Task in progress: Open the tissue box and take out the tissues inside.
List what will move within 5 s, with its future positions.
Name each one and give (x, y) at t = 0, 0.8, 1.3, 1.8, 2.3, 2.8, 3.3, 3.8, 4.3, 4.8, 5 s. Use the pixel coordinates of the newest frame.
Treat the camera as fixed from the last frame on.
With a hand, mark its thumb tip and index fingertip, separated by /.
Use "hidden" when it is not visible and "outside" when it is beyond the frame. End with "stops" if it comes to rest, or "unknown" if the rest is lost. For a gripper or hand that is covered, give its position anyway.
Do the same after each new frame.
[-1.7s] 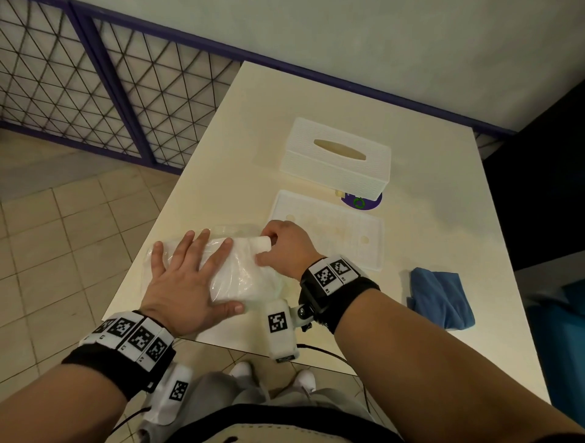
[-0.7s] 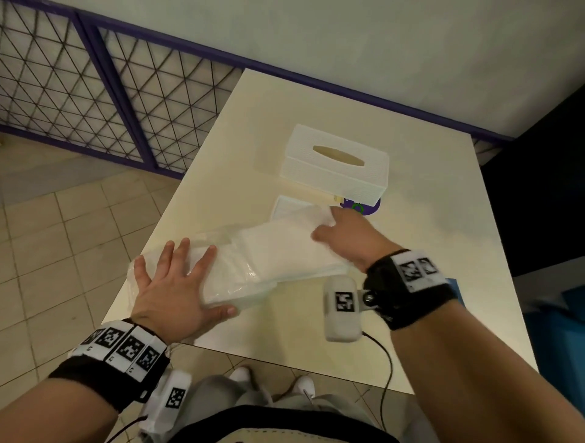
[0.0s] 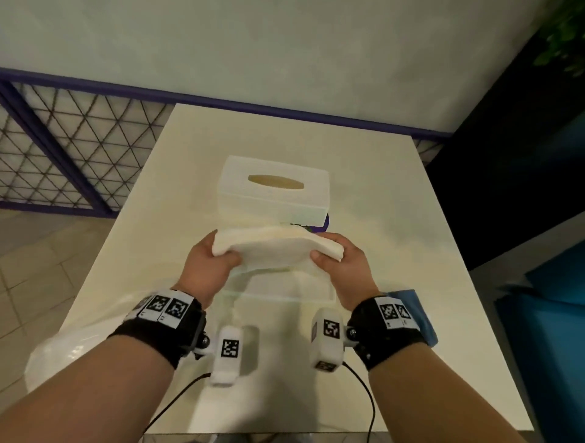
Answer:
clear plastic bag: (84, 340) (84, 340) (84, 340) (84, 340) (116, 347) (84, 362) (84, 361) (116, 352) (121, 359) (109, 318) (109, 318)
stack of white tissues: (277, 246) (295, 258) (293, 245) (283, 274) stops
stack of white tissues: hidden hidden hidden hidden (173, 328) (164, 324) (165, 315) (185, 307) (193, 306) (251, 229) (277, 224)
left hand: (240, 259)/(237, 234) (249, 269)/(255, 255) (254, 252)/(246, 239) (232, 245)/(219, 230) (166, 380)/(148, 283) (167, 376)/(134, 286) (164, 376)/(118, 282) (166, 376)/(126, 286) (169, 384)/(129, 288) (201, 300)/(141, 237) (228, 246)/(197, 205)
right hand: (312, 257)/(314, 240) (325, 281)/(330, 259) (328, 259)/(340, 237) (325, 251)/(336, 233) (197, 313)/(193, 293) (165, 320)/(186, 306) (160, 303)/(177, 282) (177, 292)/(203, 261) (187, 304)/(211, 285) (275, 211)/(275, 186) (317, 210)/(322, 189)

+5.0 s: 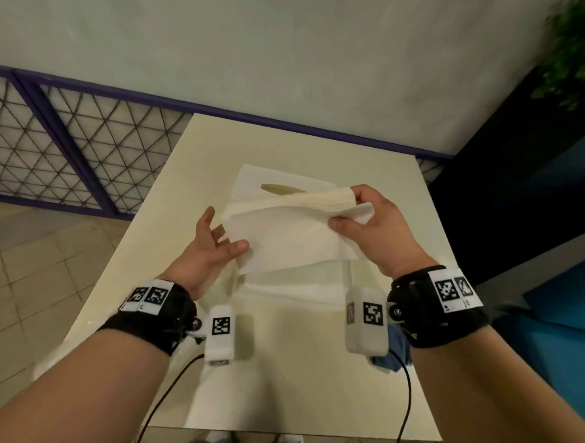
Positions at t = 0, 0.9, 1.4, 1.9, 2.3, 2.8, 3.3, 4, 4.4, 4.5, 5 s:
clear plastic bag: (64, 352) (64, 352) (64, 352) (64, 352) (171, 321) (129, 351) (113, 336) (115, 347) (125, 328) (171, 313) (171, 313)
stack of white tissues: (291, 230) (302, 256) (303, 246) (296, 268) (288, 279) stops
stack of white tissues: hidden (166, 315) (166, 315) (166, 315) (166, 315) (166, 315) (110, 334) (136, 321) (220, 256) (238, 249) (301, 247)
left hand: (248, 247)/(215, 209) (264, 272)/(267, 248) (266, 245)/(254, 229) (259, 261)/(243, 240) (170, 339)/(148, 258) (147, 394)/(136, 295) (152, 363)/(139, 280) (141, 378)/(137, 281) (166, 324)/(130, 244) (192, 262)/(157, 210) (261, 252)/(264, 233)
right hand: (330, 219)/(336, 200) (339, 276)/(342, 240) (341, 262)/(351, 237) (333, 271)/(351, 248) (228, 277)/(217, 265) (154, 350)/(163, 304) (153, 322)/(164, 309) (181, 276)/(181, 273) (259, 220)/(253, 215) (284, 215)/(276, 204) (336, 263)/(340, 249)

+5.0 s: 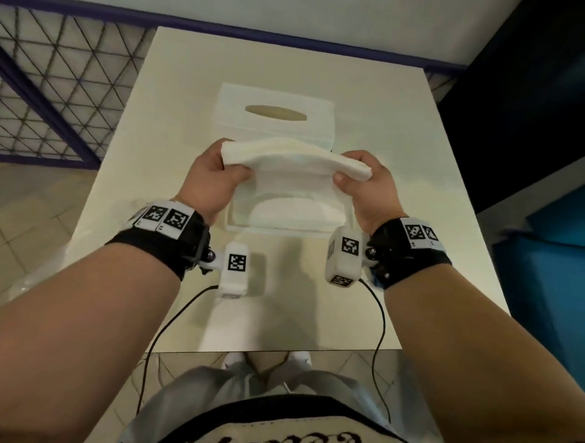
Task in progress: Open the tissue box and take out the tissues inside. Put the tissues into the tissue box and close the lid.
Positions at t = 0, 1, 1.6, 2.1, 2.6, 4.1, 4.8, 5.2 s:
stack of white tissues: (292, 160) (297, 186) (299, 174) stops
white slotted tissue box lid: (275, 117) (275, 117) hidden hidden hidden (296, 188) (300, 187) (305, 183)
left hand: (248, 176)/(249, 153) (252, 181)/(236, 164) unknown
right hand: (334, 182)/(338, 165) (334, 187)/(357, 163) unknown

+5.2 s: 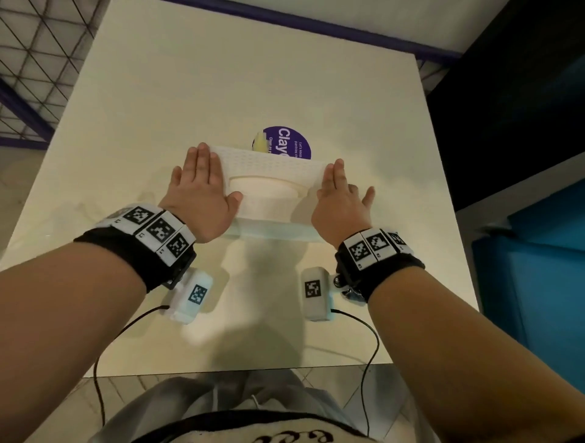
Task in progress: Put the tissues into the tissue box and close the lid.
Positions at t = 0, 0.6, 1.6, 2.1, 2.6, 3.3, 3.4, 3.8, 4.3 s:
clear plastic bag: (50, 228) (50, 228) (50, 228) (69, 245) (87, 260) (162, 198) (196, 200) (288, 212) (308, 226)
stack of white tissues: (268, 187) (268, 187) (268, 187) (261, 157) (269, 156) stops
white slotted tissue box lid: (270, 195) (264, 198) (258, 200) (256, 173) (268, 175) stops
left hand: (237, 190)/(210, 154) (237, 190)/(210, 154) (236, 203)/(207, 152) (204, 194)/(214, 147) (92, 224)/(32, 216) (140, 173)/(142, 176) (174, 170)/(170, 169) (244, 193)/(255, 184) (247, 208)/(257, 204)
right hand: (325, 197)/(332, 165) (264, 187)/(274, 184) (318, 195)/(324, 170) (303, 194)/(317, 159) (76, 273)/(133, 306) (199, 168)/(213, 151) (239, 171)/(239, 163) (329, 205)/(326, 200) (351, 221)/(346, 207)

